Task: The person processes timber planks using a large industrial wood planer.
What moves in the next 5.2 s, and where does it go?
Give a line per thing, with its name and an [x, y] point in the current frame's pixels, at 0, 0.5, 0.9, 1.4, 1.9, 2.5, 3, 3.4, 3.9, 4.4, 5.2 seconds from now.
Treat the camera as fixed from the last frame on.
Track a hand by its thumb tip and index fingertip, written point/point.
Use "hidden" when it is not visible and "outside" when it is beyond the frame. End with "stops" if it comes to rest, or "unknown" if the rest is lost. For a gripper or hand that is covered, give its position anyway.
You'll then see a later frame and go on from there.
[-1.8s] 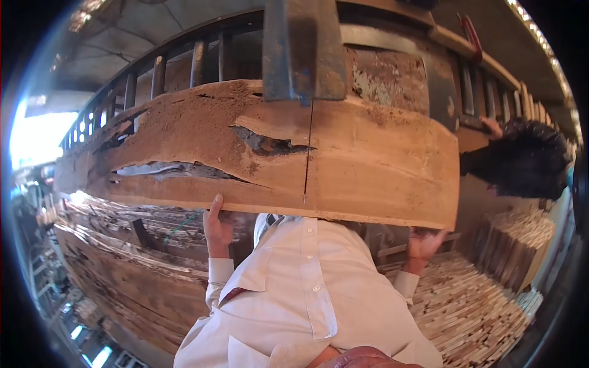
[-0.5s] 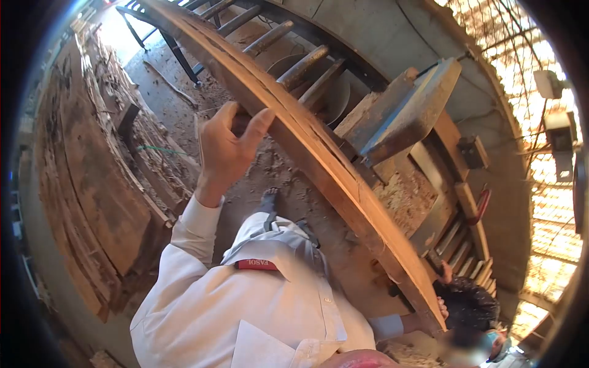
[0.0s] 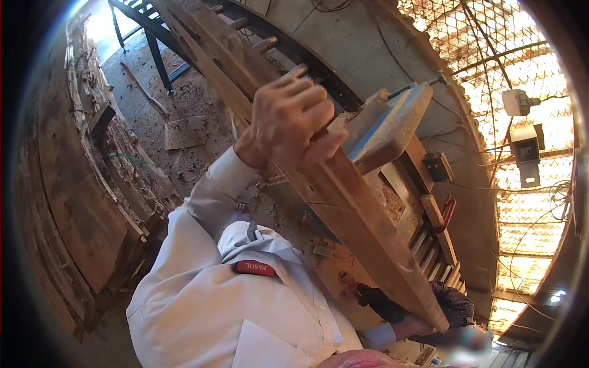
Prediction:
long live-edge plank with holes: [308, 166] [256, 143] [270, 145] [246, 143] [239, 134] [255, 143] [273, 160] [275, 145] [275, 139] [298, 174] [303, 194]
left hand: [337, 133]/[312, 124] [330, 94]/[310, 97] [234, 108]/[220, 92] [187, 143]/[186, 146] [192, 144]/[190, 146] [186, 142]/[189, 142] [190, 136]/[192, 131] [214, 149]/[212, 141] [222, 159]/[216, 144] [222, 166]/[219, 140] [210, 161]/[211, 130]
right hand: [443, 327]/[440, 311] [434, 283]/[425, 278] [409, 260]/[398, 255] [381, 257]/[370, 258] [375, 244]/[364, 246] [343, 286]/[333, 284] [360, 283]/[353, 280] [379, 273]/[367, 277] [379, 275]/[368, 279] [379, 272]/[372, 273] [380, 272]/[374, 274]

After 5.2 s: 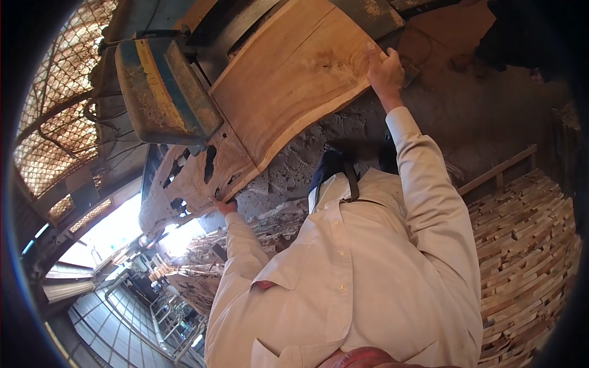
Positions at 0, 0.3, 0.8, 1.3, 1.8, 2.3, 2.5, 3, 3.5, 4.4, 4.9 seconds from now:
long live-edge plank with holes: [230, 147] [229, 146] [224, 154] [191, 169] [191, 173] [193, 182] [194, 175] [190, 175] [188, 188] [185, 184] [188, 182]
short sawn wood slab: hidden hidden hidden hidden hidden hidden hidden hidden [294, 62] [409, 1] [394, 4]
left hand: [233, 193]/[210, 190] [232, 195]/[210, 191] [208, 196]/[215, 191] [207, 199]/[215, 194] [208, 199]/[218, 192] [209, 198]/[219, 192] [209, 198]/[217, 192] [209, 197]/[217, 191] [210, 197]/[221, 190] [206, 197]/[216, 190] [216, 172]/[207, 174]
right hand: [368, 46]/[391, 50] [367, 45]/[389, 49] [371, 46]/[386, 52] [362, 44]/[366, 54] [364, 42]/[372, 56] [361, 43]/[367, 52] [368, 43]/[375, 49] [358, 66]/[351, 66] [350, 39]/[345, 40] [469, 23]/[475, 11] [452, 65]/[434, 63]

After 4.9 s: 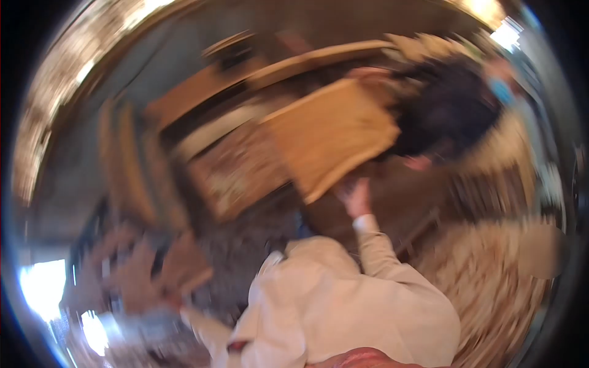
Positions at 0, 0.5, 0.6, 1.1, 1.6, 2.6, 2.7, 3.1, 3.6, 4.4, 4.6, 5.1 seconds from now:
long live-edge plank with holes: [133, 271] [186, 245] [185, 251] [124, 278] [128, 288] [119, 298] [118, 297] [129, 296] [144, 265] [195, 202] [201, 212] [205, 198]
left hand: [163, 268]/[152, 268] [180, 214]/[171, 212] [175, 220]/[166, 216] [160, 291]/[159, 287] [154, 293]/[158, 288] [157, 293]/[164, 290] [157, 294]/[167, 290] [172, 296]/[175, 289] [218, 252]/[219, 245] [281, 190]/[283, 184] [282, 190]/[284, 184] [294, 186]/[301, 183]
right hand: [366, 180]/[351, 179] [335, 232]/[333, 237] [342, 243]/[342, 247] [332, 246]/[336, 241] [258, 246]/[261, 246] [197, 270]/[198, 270] [199, 270]/[199, 270] [221, 270]/[220, 268] [280, 200]/[277, 202] [331, 135]/[327, 140] [331, 134]/[326, 139] [341, 130]/[336, 133]

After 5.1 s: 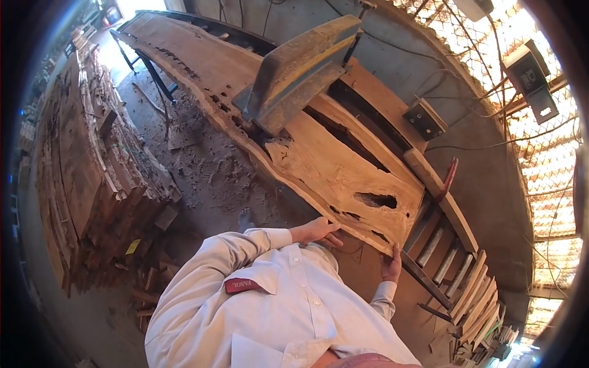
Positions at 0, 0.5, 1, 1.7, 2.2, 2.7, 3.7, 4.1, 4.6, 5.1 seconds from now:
long live-edge plank with holes: [294, 143] [298, 141] [296, 146] [305, 139] [293, 131] [297, 132] [292, 129] [291, 128] [306, 135] [284, 122]
left hand: [340, 225]/[342, 229] [338, 221]/[337, 229] [339, 220]/[336, 230] [263, 244]/[257, 245] [242, 245]/[235, 244] [238, 248]/[232, 247] [237, 240]/[233, 242] [267, 178]/[272, 180] [278, 163]/[284, 163] [282, 155]/[285, 157]
right hand: [398, 245]/[393, 241] [394, 245]/[393, 255] [403, 225]/[409, 234] [407, 228]/[410, 236] [408, 229]/[411, 237] [408, 229]/[412, 236] [402, 225]/[409, 234] [403, 228]/[410, 234] [400, 230]/[407, 237] [399, 243]/[394, 256]

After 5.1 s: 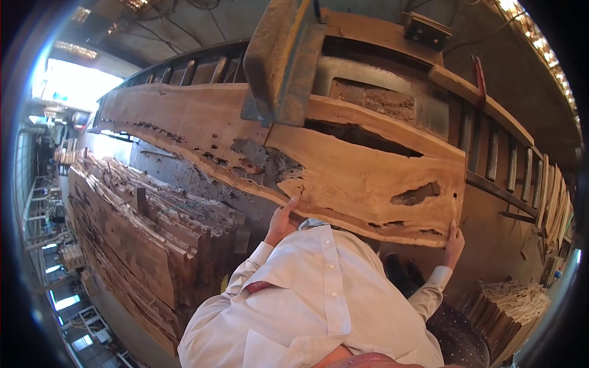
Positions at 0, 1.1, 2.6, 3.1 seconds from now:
long live-edge plank with holes: [281, 152] [338, 174] [317, 141] [294, 156]
left hand: [295, 199]/[301, 193] [294, 196]/[300, 195] [261, 169]/[259, 171] [279, 184]/[293, 174]
right hand: [453, 223]/[451, 237] [462, 250]/[459, 222] [499, 233]/[501, 219] [490, 256]/[496, 244]

